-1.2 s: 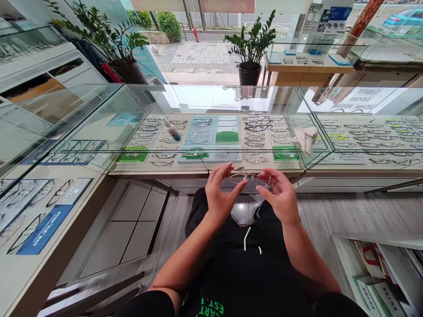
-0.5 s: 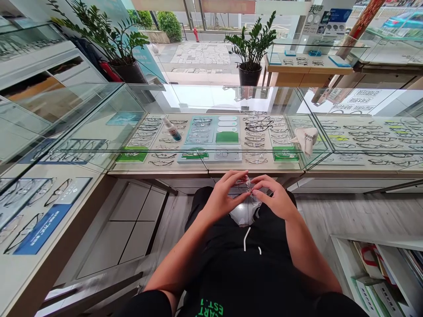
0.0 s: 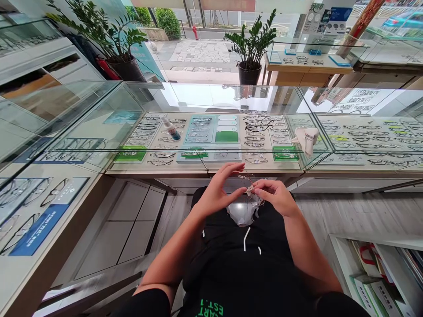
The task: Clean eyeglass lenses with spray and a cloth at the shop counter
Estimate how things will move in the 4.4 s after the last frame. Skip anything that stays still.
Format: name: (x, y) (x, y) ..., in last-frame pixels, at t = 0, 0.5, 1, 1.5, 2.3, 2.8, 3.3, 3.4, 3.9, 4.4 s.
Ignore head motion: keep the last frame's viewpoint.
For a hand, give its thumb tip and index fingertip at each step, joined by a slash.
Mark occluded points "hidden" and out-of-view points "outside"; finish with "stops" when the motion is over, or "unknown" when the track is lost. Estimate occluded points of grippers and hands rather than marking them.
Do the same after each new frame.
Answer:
thin metal-framed eyeglasses: (252, 191) (268, 149) (261, 134) (260, 136) hidden hidden hidden hidden hidden hidden
shallow white counter drawer: (244, 182) (244, 182) (244, 182) (244, 182) (250, 181) (256, 181) (249, 183) (250, 182) (248, 191) (247, 189)
left hand: (245, 188)/(246, 164) (218, 136)/(217, 134) (216, 136)/(216, 135) (219, 137)/(215, 131) (227, 125)/(217, 114) unknown
right hand: (254, 191)/(254, 194) (269, 148)/(270, 149) (264, 130)/(262, 130) (261, 144)/(260, 141) (257, 172)/(258, 173) (256, 190)/(255, 192) (259, 181)/(260, 181) (259, 185)/(260, 186) (262, 207)/(273, 221) (260, 213)/(270, 220)

